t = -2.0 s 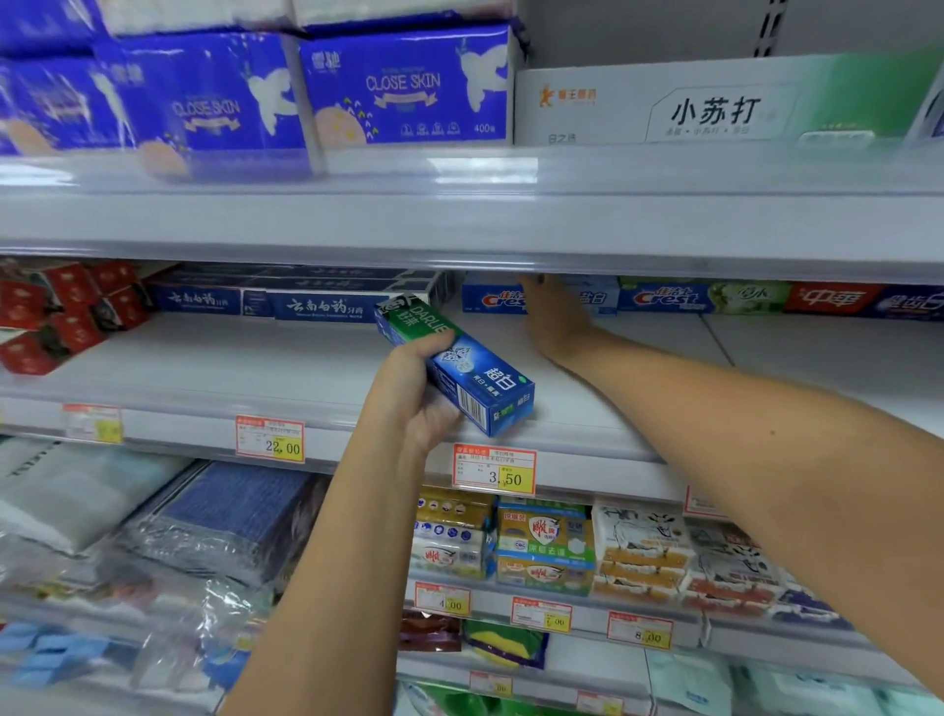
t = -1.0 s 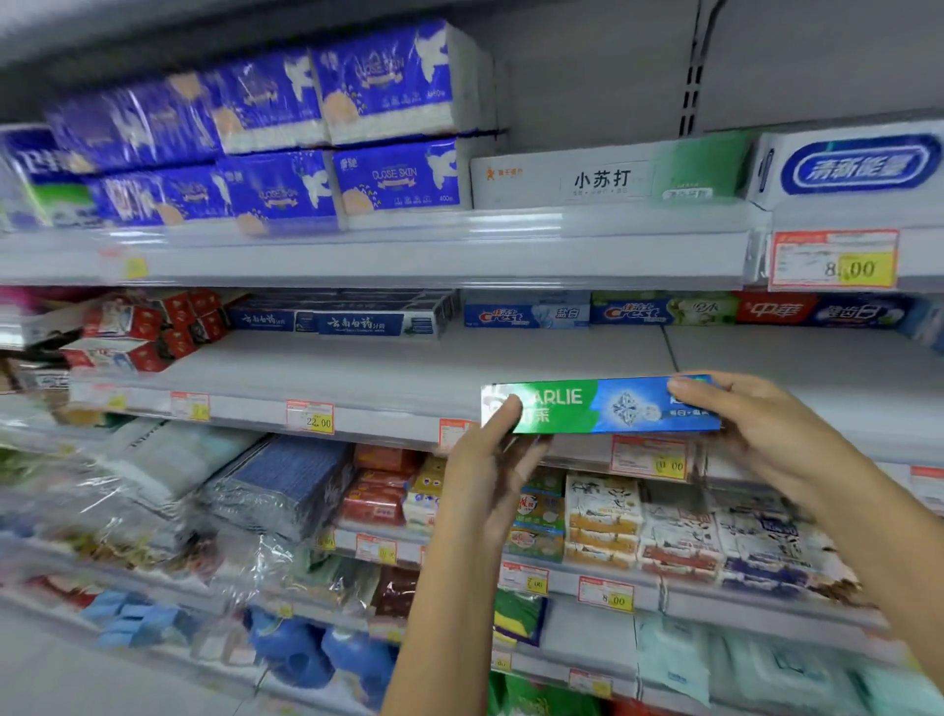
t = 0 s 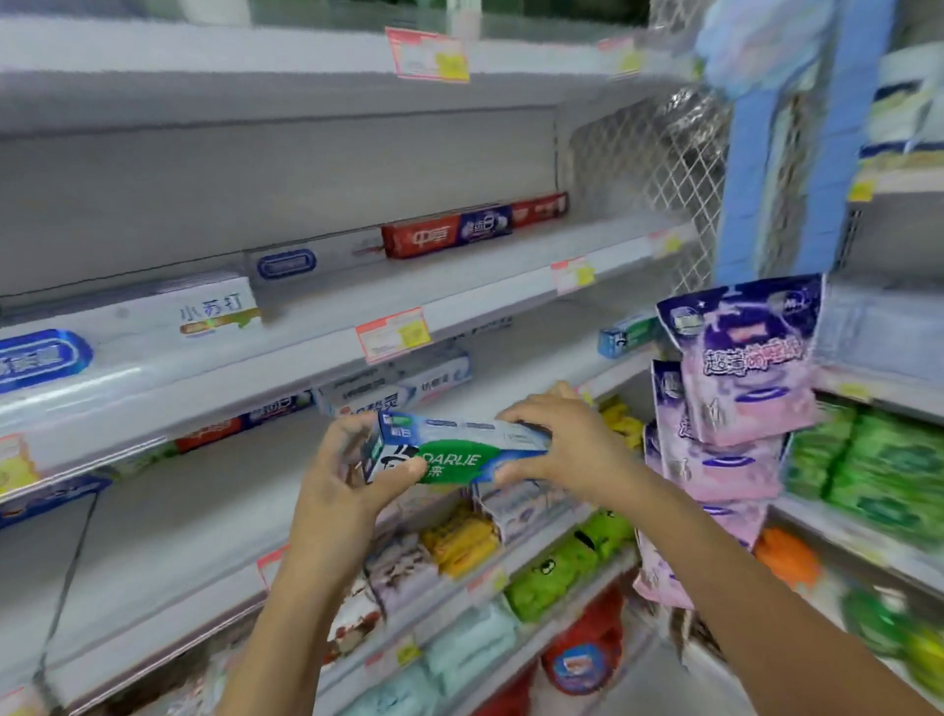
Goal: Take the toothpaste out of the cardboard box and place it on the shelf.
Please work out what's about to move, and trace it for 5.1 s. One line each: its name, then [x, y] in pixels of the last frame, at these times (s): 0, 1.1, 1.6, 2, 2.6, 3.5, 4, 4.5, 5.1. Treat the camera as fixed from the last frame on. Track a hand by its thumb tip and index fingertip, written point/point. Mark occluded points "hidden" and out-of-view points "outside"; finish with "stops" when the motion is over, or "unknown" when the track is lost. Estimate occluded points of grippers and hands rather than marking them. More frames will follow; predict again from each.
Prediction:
green and blue Darlie toothpaste box: [460, 449] [580, 327] [610, 321] stops
left hand: [421, 467]/[396, 426] [560, 341]/[557, 336] [584, 324]/[591, 326] [593, 319]/[601, 325] [639, 368]/[635, 381] outside outside outside outside
right hand: [488, 478]/[489, 427] [632, 386]/[624, 353] [630, 389]/[623, 355] [630, 390]/[622, 356] [640, 421]/[636, 422] outside outside outside outside

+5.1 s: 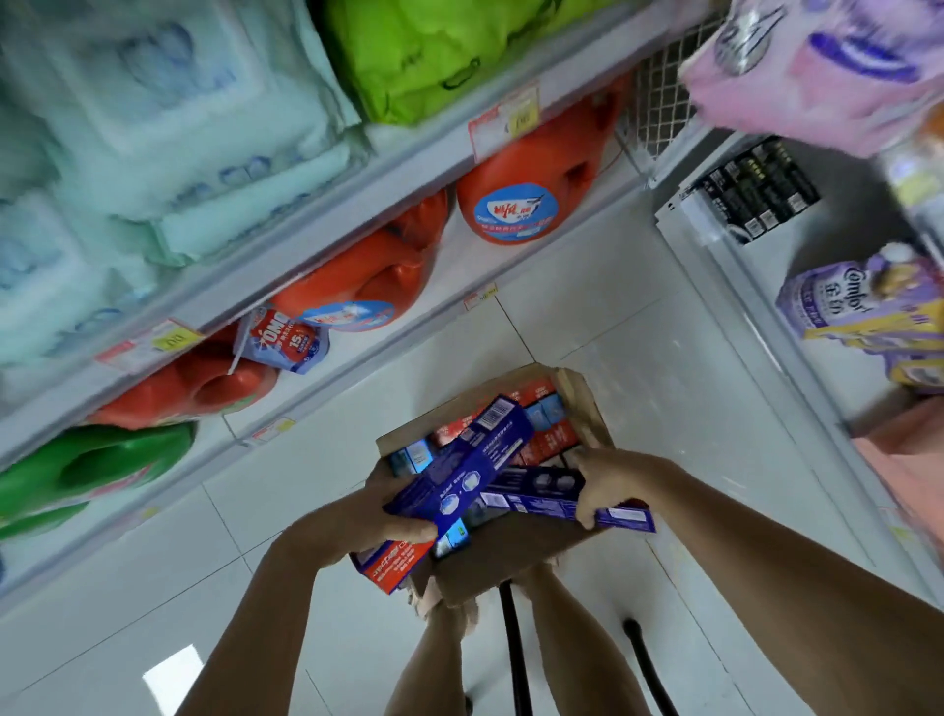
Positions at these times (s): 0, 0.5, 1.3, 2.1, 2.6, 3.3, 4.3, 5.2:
red and blue Zhonghua toothpaste box: [445, 495] [273, 536] hidden hidden hidden hidden hidden hidden

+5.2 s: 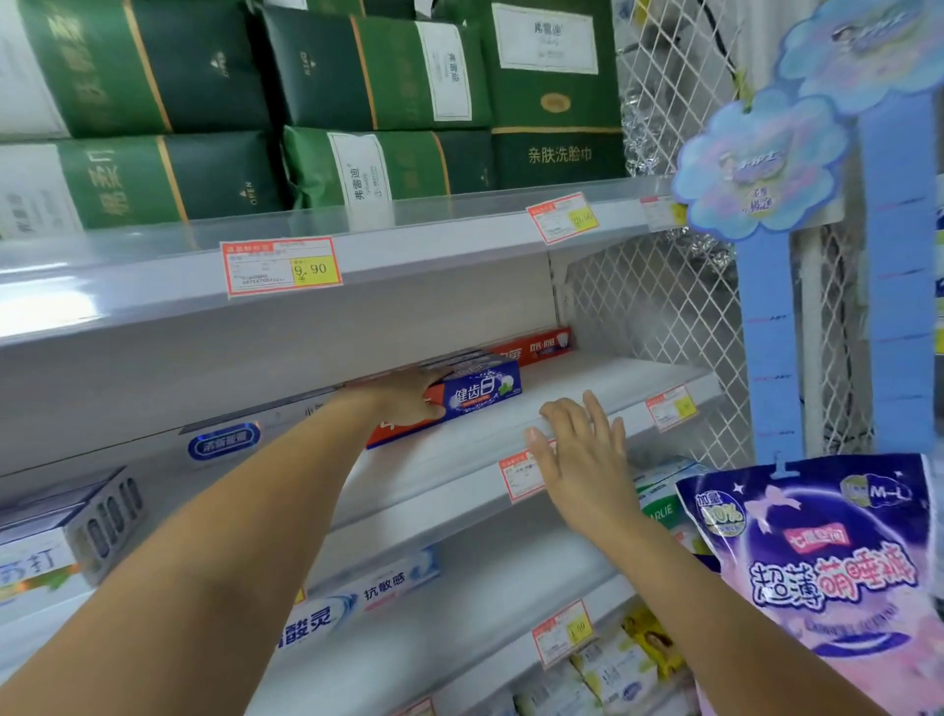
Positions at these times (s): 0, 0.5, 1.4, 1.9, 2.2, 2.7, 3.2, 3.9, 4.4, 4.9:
right hand: [540, 429]/[540, 402] [541, 431]/[541, 402] outside outside outside outside outside outside outside outside

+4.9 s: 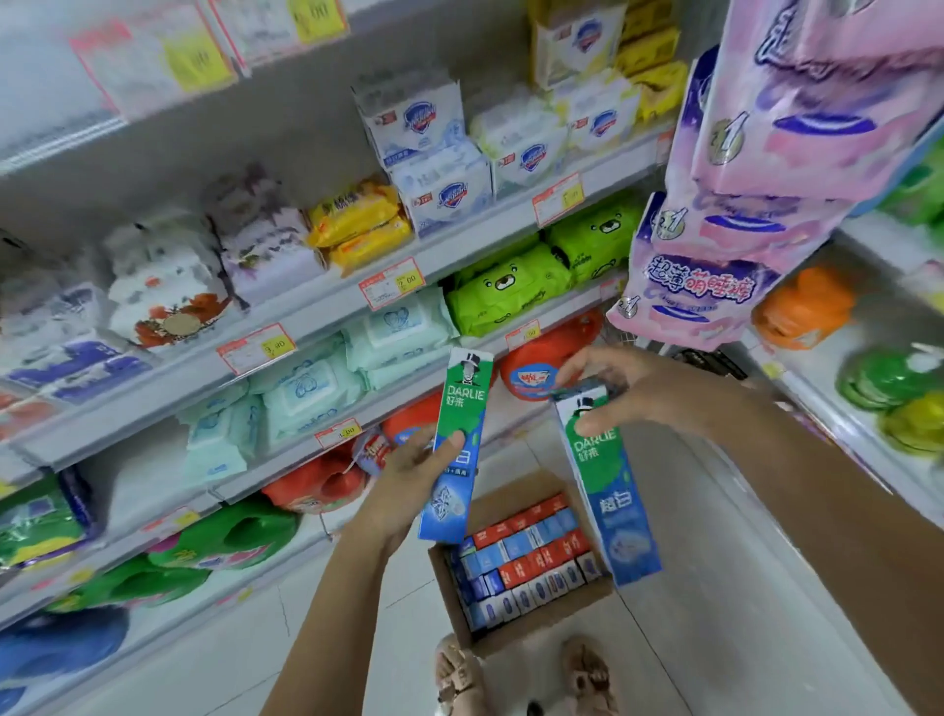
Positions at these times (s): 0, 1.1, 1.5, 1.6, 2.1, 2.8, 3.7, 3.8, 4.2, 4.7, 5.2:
green and blue Darlie toothpaste box: [457, 446] [446, 391] [438, 356] [448, 326] [541, 264] hidden outside outside outside outside outside
green and blue Darlie toothpaste box: [608, 484] [537, 429] [496, 396] [522, 364] [632, 285] [589, 68] outside outside outside outside outside
right hand: [579, 433]/[557, 393] [475, 303]/[449, 316] [517, 264]/[533, 282] [556, 233]/[546, 243] [642, 133]/[598, 185] [595, 181]/[582, 126] outside outside outside outside outside

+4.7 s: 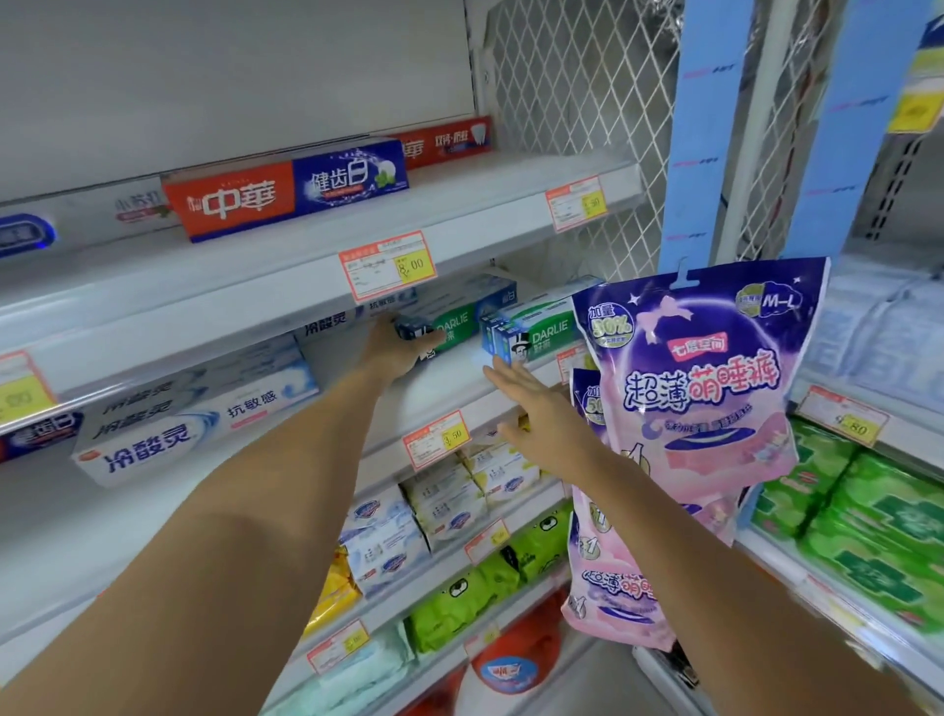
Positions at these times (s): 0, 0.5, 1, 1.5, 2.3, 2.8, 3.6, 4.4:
green and blue Darlie toothpaste box: [447, 306] [503, 293] [519, 294] [472, 336] hidden hidden hidden hidden
green and blue Darlie toothpaste box: [459, 320] [514, 301] [527, 304] [487, 340] hidden hidden hidden hidden
left hand: [447, 332]/[423, 319] [477, 277]/[486, 310] [478, 283]/[443, 293] [436, 607]/[419, 660] outside outside outside outside
right hand: [505, 421]/[486, 361] [503, 426]/[483, 361] [505, 432]/[482, 363] [471, 626]/[506, 640] outside outside outside outside

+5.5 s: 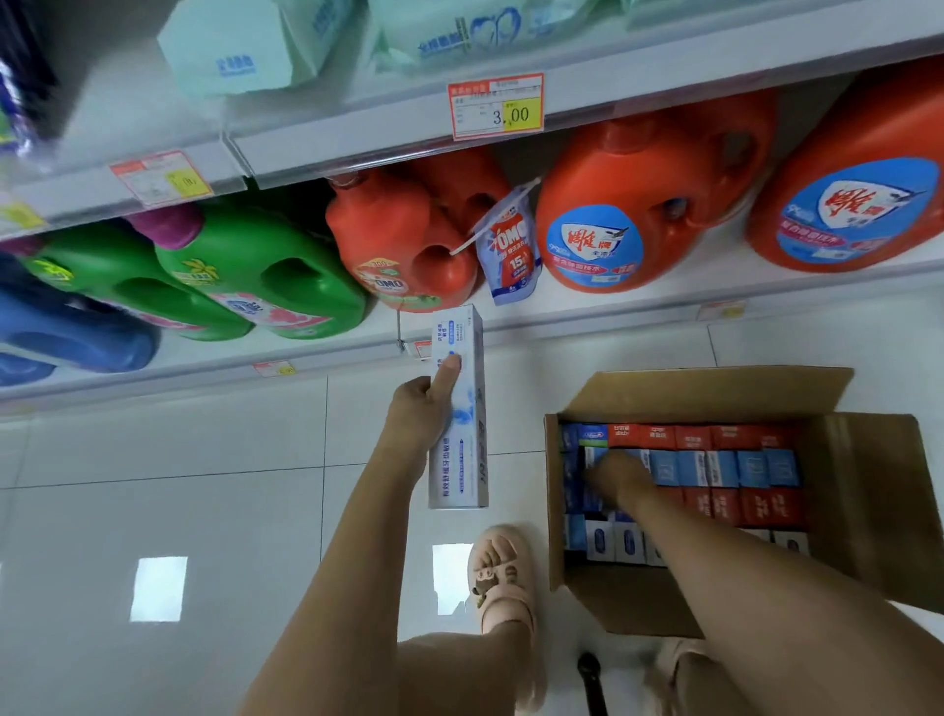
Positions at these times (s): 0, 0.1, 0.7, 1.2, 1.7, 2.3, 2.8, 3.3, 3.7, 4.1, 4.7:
white and blue Lengsuanling toothpaste box: [457, 407] [460, 404] [449, 384] [512, 396] [606, 640] hidden hidden hidden hidden hidden hidden
white and blue Lengsuanling toothpaste box: [597, 464] [597, 460] [597, 461] [658, 465] hidden hidden hidden hidden hidden hidden hidden
left hand: [455, 356]/[455, 401] [458, 358]/[461, 398] [448, 340]/[468, 344] [523, 355]/[539, 344] [671, 638]/[626, 497] unknown
right hand: [586, 470]/[591, 482] [584, 466]/[592, 478] [589, 465]/[599, 469] [673, 454]/[710, 472] unknown

